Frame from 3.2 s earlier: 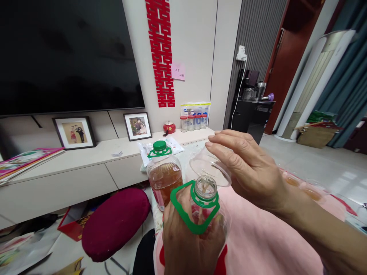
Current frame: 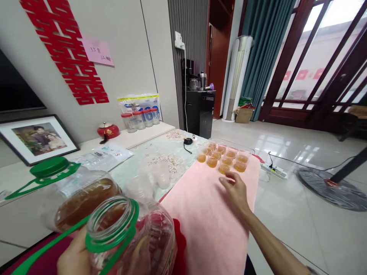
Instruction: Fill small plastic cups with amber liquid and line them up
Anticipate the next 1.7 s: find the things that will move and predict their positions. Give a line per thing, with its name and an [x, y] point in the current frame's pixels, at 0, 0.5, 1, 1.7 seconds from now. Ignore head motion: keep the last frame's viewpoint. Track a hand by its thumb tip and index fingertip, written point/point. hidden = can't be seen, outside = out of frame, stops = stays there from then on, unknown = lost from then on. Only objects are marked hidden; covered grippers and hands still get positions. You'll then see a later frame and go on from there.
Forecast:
open clear plastic jug with green handle: hidden hidden [133, 254] [118, 270]
small clear plastic cup: [225, 166] [226, 164] [216, 171] [131, 168]
right hand: [220, 177]/[224, 172] [221, 168]/[224, 164] [210, 175]/[212, 163] [136, 179]/[122, 148]

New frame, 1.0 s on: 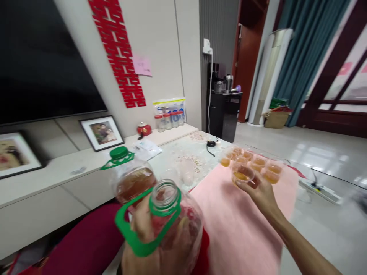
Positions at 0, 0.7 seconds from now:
open clear plastic jug with green handle: [172, 229] [166, 235]
small clear plastic cup: [243, 175] [178, 159]
left hand: [182, 213]/[162, 205] [173, 215]/[165, 198]
right hand: [236, 179]/[238, 167] [179, 169]/[172, 143]

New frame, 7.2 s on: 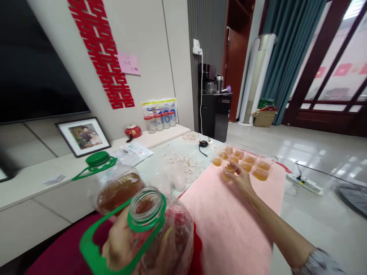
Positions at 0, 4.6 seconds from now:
small clear plastic cup: [229, 171] [156, 173]
right hand: [226, 171]/[228, 162] [143, 160]/[145, 157]

